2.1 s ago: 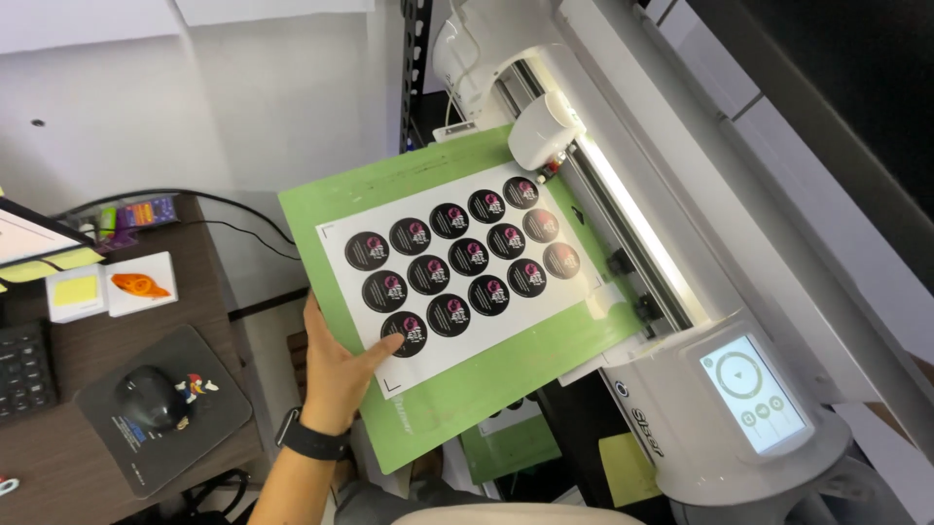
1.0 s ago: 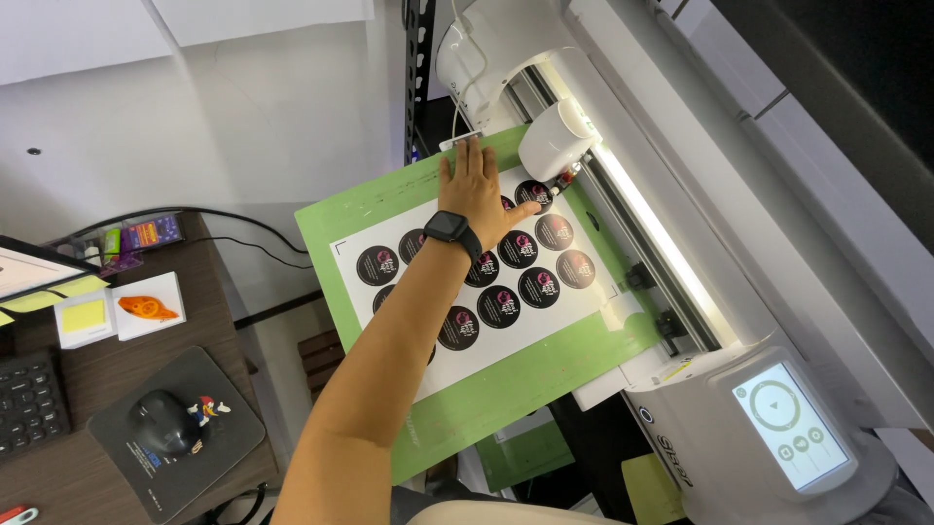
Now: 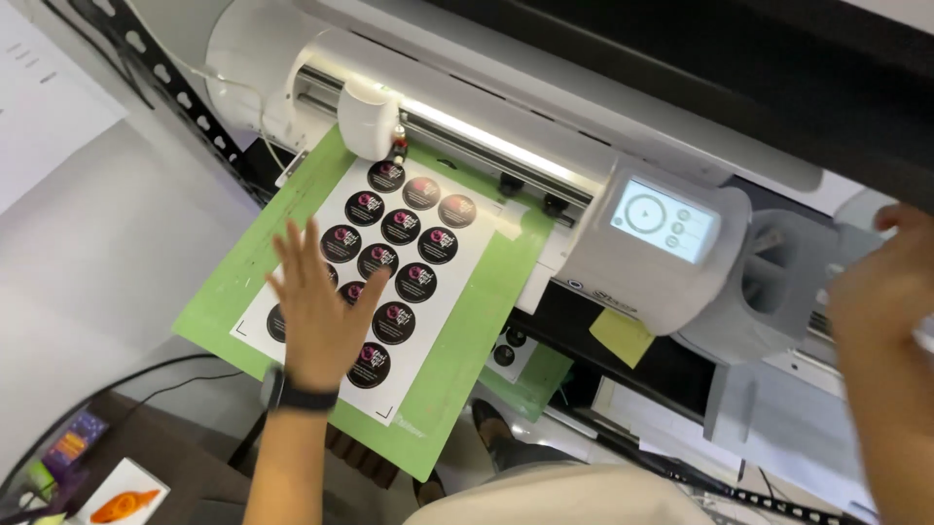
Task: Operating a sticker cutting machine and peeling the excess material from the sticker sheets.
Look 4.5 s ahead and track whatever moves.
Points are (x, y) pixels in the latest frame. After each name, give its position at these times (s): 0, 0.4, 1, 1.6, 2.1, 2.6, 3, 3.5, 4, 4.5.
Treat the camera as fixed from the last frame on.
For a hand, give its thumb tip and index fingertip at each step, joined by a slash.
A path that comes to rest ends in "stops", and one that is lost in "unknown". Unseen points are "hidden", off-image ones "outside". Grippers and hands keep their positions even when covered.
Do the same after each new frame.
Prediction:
green cutting mat with sticker sheet: (365, 284) (369, 267) (378, 268) (373, 268) (378, 264) (443, 159) stops
left hand: (385, 268)/(308, 218) (315, 398)/(304, 391) (354, 419)/(360, 423) (350, 425)/(356, 417) (337, 424)/(372, 420) (358, 420)/(387, 414) (371, 419)/(389, 413) (373, 415)/(390, 409) (385, 417)/(403, 414) (399, 378)/(406, 372)
right hand: (887, 242)/(874, 224) (614, 241)/(628, 188) (622, 238)/(637, 200) (631, 243)/(657, 192) (636, 240)/(655, 192) (634, 241)/(653, 190) (633, 242)/(653, 189) (641, 249)/(664, 206) (644, 246)/(659, 216) (643, 248)/(672, 181)

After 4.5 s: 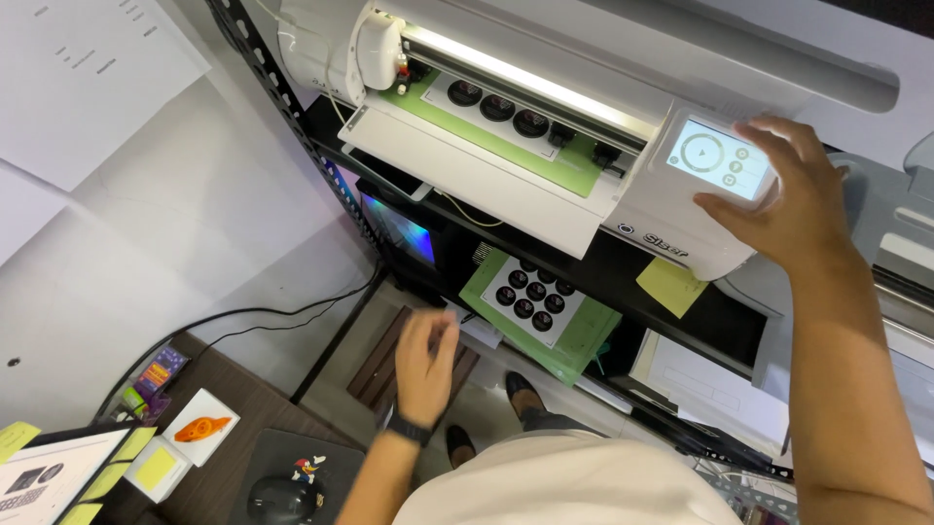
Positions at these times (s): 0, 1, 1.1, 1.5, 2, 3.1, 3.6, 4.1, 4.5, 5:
left hand: (452, 327)/(456, 323) (482, 143)/(443, 106) (487, 180)/(449, 133) (469, 338)/(458, 315) (499, 369)/(496, 360) stops
right hand: (700, 203)/(735, 132) (699, 203)/(726, 160) (701, 205)/(724, 166) (705, 202)/(733, 163) (704, 202)/(730, 167) (705, 202)/(731, 163) (704, 200)/(728, 167) (701, 200)/(726, 164) (704, 203)/(720, 152) (703, 205)/(717, 134)

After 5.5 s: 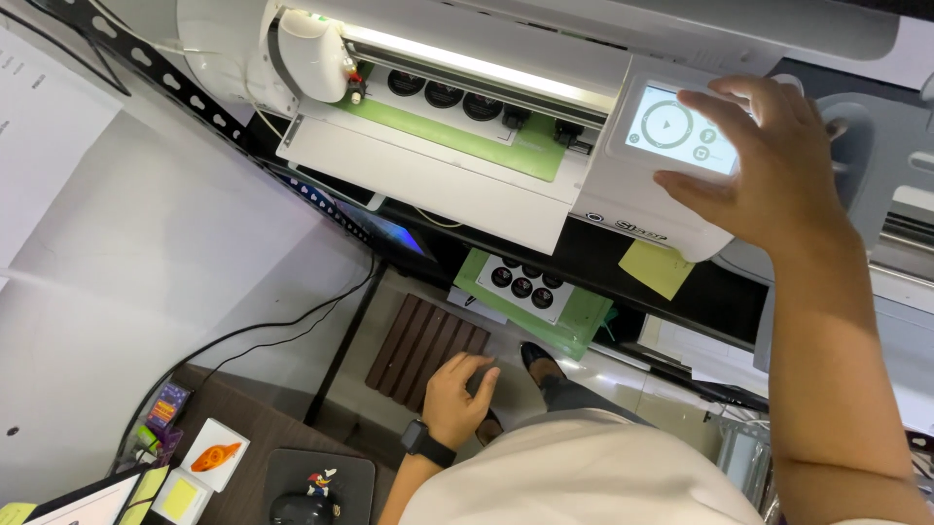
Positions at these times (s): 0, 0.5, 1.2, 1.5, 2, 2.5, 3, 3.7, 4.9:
left hand: (495, 370)/(493, 363) (497, 373)/(495, 367) (475, 422)/(476, 410) (469, 473)/(471, 459) outside/(539, 512) outside outside outside outside
right hand: (662, 177)/(683, 98) (659, 175)/(669, 117) (660, 171)/(769, 41) (665, 163)/(769, 33) (654, 165)/(763, 32) (652, 160)/(755, 42) (652, 159)/(753, 41) (653, 166)/(747, 53) (655, 169)/(747, 58)

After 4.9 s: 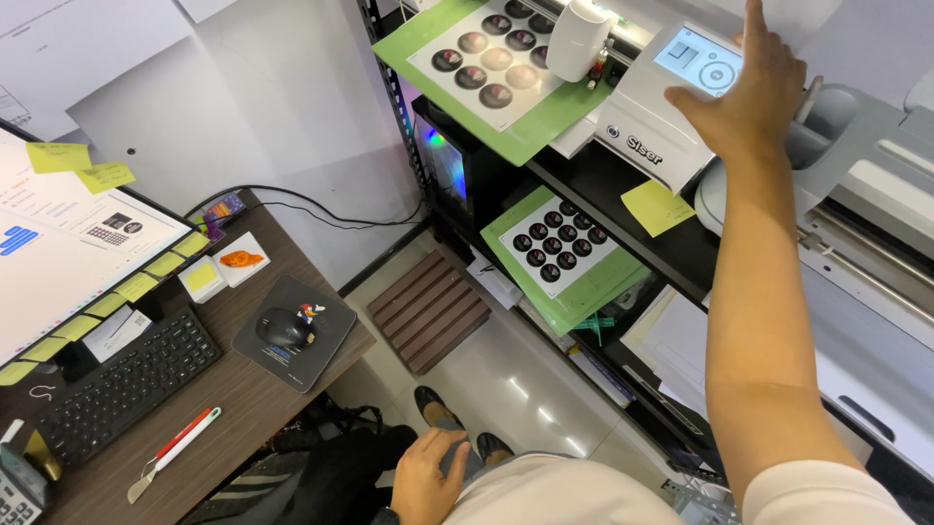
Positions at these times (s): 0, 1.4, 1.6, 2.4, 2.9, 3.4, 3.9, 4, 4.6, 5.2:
left hand: (466, 442)/(466, 435) (464, 444)/(463, 436) (463, 444)/(462, 436) (463, 444)/(462, 436) (459, 470)/(459, 460) outside outside outside outside outside
right hand: (669, 91)/outside (670, 92)/outside (669, 91)/outside (668, 91)/outside (708, 71)/(721, 63) (480, 271)/(482, 227) outside outside outside outside

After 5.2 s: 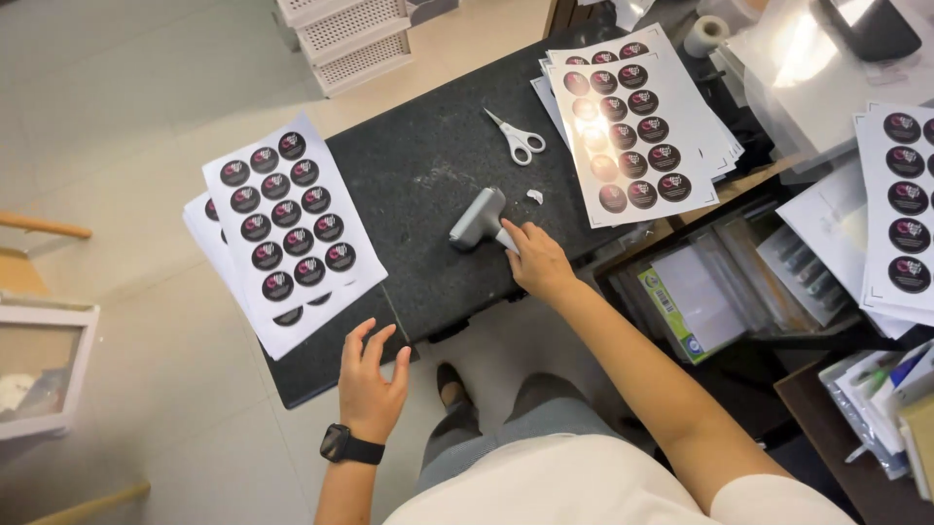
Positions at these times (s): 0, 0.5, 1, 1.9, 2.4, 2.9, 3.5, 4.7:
gray roller with white handle: (489, 225) (659, 112) (660, 127) stops
small white paper scrap: (534, 195) (534, 195) (553, 195) (527, 231) (447, 247) hidden hidden hidden
crumpled wad of white sticker waste: hidden hidden outside outside outside (256, 241) (122, 297) (9, 314)
left hand: (406, 349)/(394, 328) (508, 251)/(509, 237) (543, 197)/(552, 195) (516, 232)/(524, 230) (439, 253)/(446, 253) (287, 312)/(289, 310) (140, 407)/(133, 402) (36, 327)/(29, 328)
right hand: (511, 252)/(504, 221) (651, 156)/(670, 123) (761, 181)/(769, 168) outside outside (278, 244)/(281, 222) (146, 315)/(163, 299) (22, 285)/(67, 293)

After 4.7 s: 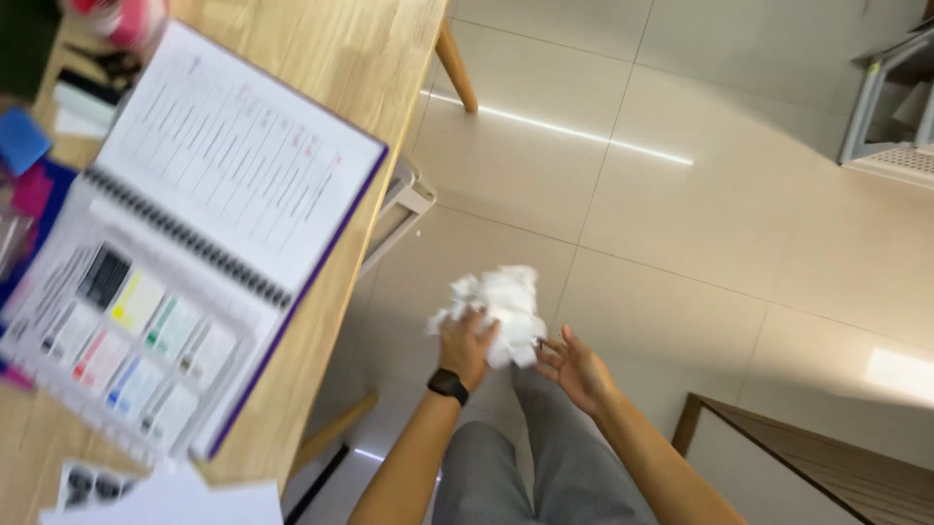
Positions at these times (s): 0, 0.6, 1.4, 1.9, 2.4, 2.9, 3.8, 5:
crumpled wad of white sticker waste: (493, 311) (338, 192) hidden hidden hidden hidden hidden hidden
left hand: (490, 326)/(479, 315) (351, 205)/(350, 204) (513, 475)/(533, 479) outside outside outside outside outside
right hand: (562, 331)/(558, 332) (544, 395)/(534, 388) outside outside outside outside outside outside

